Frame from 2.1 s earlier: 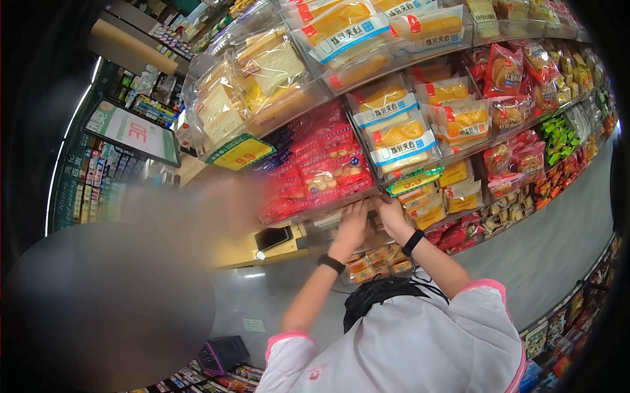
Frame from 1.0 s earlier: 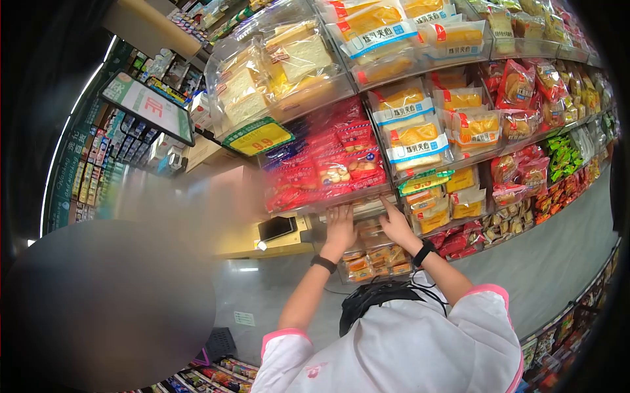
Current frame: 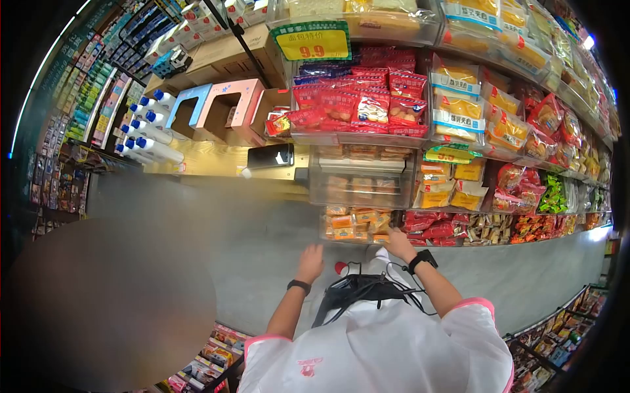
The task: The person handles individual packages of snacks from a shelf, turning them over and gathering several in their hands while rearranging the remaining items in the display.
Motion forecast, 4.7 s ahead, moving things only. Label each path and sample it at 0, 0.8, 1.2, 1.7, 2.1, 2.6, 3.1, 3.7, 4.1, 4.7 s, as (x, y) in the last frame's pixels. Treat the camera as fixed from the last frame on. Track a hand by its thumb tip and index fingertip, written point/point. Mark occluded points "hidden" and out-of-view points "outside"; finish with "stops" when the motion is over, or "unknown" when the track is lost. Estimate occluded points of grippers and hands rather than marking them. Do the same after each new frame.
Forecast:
bunch of orange snack packs: hidden hidden (338, 229) (328, 232) (284, 256) (276, 304) (286, 338) (292, 351) (289, 363) (298, 355)
bunch of orange snack packs: hidden hidden (370, 232) (380, 228) (372, 241) (333, 286) (327, 329) (320, 352) (321, 354) (330, 349)
left hand: (321, 259)/(321, 246) (352, 233)/(357, 222) (352, 232)/(354, 224) (335, 245)/(327, 229) (293, 273)/(273, 262) (283, 325)/(261, 310) (283, 361)/(269, 337) (283, 372)/(276, 348) (280, 384)/(278, 362) (283, 373)/(291, 356)
right hand: (385, 243)/(386, 231) (370, 229)/(366, 224) (373, 229)/(370, 224) (381, 244)/(380, 229) (368, 248)/(367, 236) (337, 303)/(324, 286) (330, 348)/(316, 331) (319, 365)/(302, 354) (320, 364)/(305, 354) (328, 359)/(313, 345)

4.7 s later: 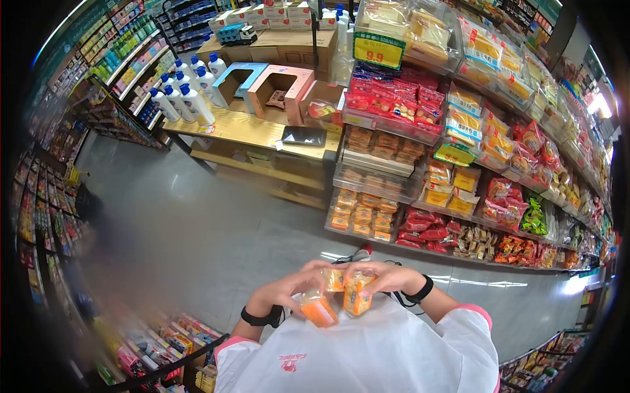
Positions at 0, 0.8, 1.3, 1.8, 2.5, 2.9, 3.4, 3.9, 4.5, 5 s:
bunch of orange snack packs: (323, 298) (293, 271) (318, 255) (392, 230) (466, 199) (462, 182) (454, 182) (444, 196) stops
bunch of orange snack packs: (357, 292) (361, 258) (376, 244) (427, 223) (473, 194) (474, 196) (468, 188) stops
orange snack packs in clear wrap: hidden hidden hidden hidden hidden hidden hidden hidden (449, 176) (383, 201)
left hand: (307, 317)/(321, 292) (265, 281)/(279, 256) (292, 265)/(307, 239) (389, 239)/(404, 214) (475, 194)/(474, 183) (474, 185)/(466, 174) (458, 198)/(459, 180) (438, 182)/(443, 170) (443, 187)/(449, 167) (386, 215)/(375, 188)
right hand: (360, 297)/(344, 283) (367, 255)/(359, 241) (393, 240)/(382, 231) (448, 213)/(435, 209) (491, 191)/(479, 188) (486, 204)/(477, 205) (467, 212)/(462, 218) (450, 216)/(446, 220) (453, 206)/(451, 206) (440, 210)/(442, 207)

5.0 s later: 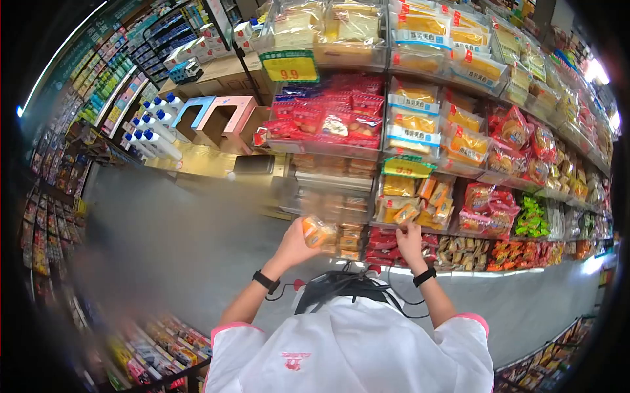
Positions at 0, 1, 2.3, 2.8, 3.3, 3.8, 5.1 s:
orange snack packs in clear wrap: (317, 232) (239, 279) (274, 281) (277, 288) (279, 289) (282, 279) (315, 194)
pair of orange snack packs: hidden hidden hidden hidden hidden (315, 242) (345, 204)
left hand: (320, 246)/(307, 218) (223, 281)/(237, 265) (261, 272)/(277, 263) (266, 280)/(281, 270) (271, 280)/(282, 272) (278, 270)/(287, 265) (283, 209)/(286, 209)
right hand: (398, 231)/(401, 226) (307, 271)/(311, 267) (306, 241)/(305, 230) (306, 243)/(306, 231) (306, 248)/(306, 228) (305, 252)/(305, 231) (342, 211)/(353, 191)

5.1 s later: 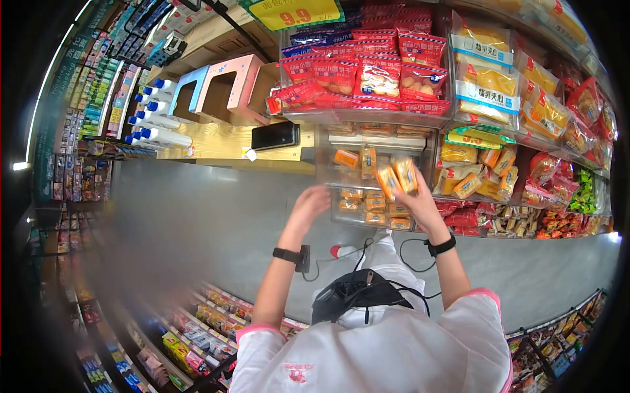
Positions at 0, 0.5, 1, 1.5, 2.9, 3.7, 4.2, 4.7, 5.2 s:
pair of orange snack packs: (397, 178) (403, 162) stops
bunch of orange snack packs: hidden hidden hidden hidden hidden (373, 161) (389, 167) stops
left hand: (320, 193)/(324, 188) (330, 228)/(327, 221) (347, 206)/(347, 190) (350, 189)/(354, 179) (356, 202)/(366, 189) (340, 186)/(341, 152) (318, 218)/(320, 206) (352, 230)/(356, 219) (371, 218)/(375, 202)
right hand: (396, 192)/(407, 162) (392, 208)/(394, 205) (398, 197)/(399, 182) (397, 198)/(397, 182) (380, 196)/(369, 187) (387, 198)/(356, 175) (418, 220)/(416, 204) (402, 223)/(397, 208) (396, 213)/(388, 203)

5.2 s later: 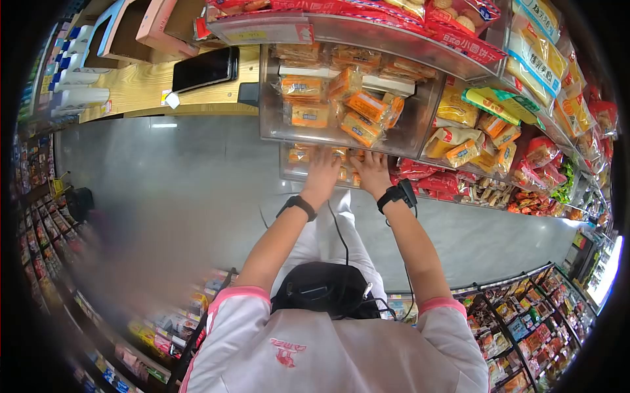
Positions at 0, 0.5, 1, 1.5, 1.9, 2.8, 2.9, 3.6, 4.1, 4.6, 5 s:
bunch of orange snack packs: hidden hidden hidden (336, 167) (328, 165) (343, 151) (350, 114) (345, 124) stops
bunch of orange snack packs: hidden hidden hidden hidden hidden (355, 176) (356, 173) (408, 127) (389, 111) stops
left hand: (330, 175)/(337, 155) (332, 163)/(336, 149) (335, 180)/(330, 151) (335, 181)/(331, 152) (321, 177)/(314, 146) (349, 185)/(338, 126) (354, 142)/(336, 93) (286, 190)/(284, 170) (287, 207)/(284, 195) (307, 187)/(310, 170) (331, 147)/(326, 135)
right hand: (362, 170)/(352, 156) (361, 183)/(354, 157) (359, 175)/(352, 152) (357, 182)/(352, 153) (359, 175)/(352, 156) (357, 192)/(364, 162) (352, 198)/(367, 167) (403, 163)/(443, 116) (426, 185)/(433, 170) (382, 207)/(385, 197) (358, 167)/(370, 148)

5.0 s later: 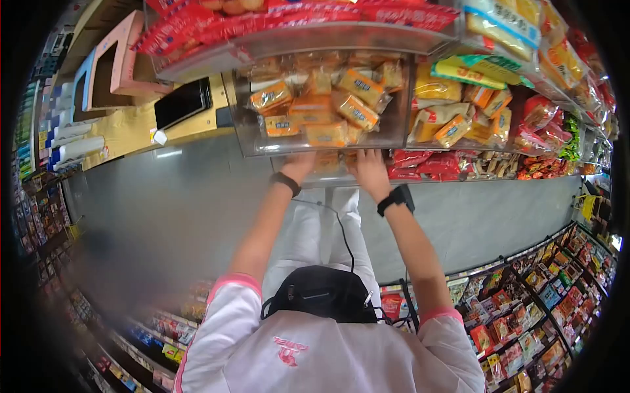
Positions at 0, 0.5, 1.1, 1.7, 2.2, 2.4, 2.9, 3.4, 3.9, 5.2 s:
orange snack pack: hidden hidden hidden hidden (349, 171) (350, 183) (353, 204) (370, 194) (356, 173) (346, 169)
left hand: (322, 150)/(315, 138) (316, 145)/(309, 138) (316, 144)/(310, 138) (306, 145)/(304, 139) (300, 154)/(301, 143) (300, 158)/(300, 147) (301, 141)/(302, 126) (318, 144)/(312, 134) (312, 163)/(316, 139) (310, 217)/(304, 203)
right hand: (352, 165)/(359, 143) (346, 145)/(347, 132) (328, 147)/(330, 136) (332, 153)/(334, 142) (344, 185)/(355, 163) (345, 197)/(366, 179) (345, 215)/(370, 204) (362, 204)/(386, 192) (349, 187)/(367, 167) (341, 178)/(360, 159)

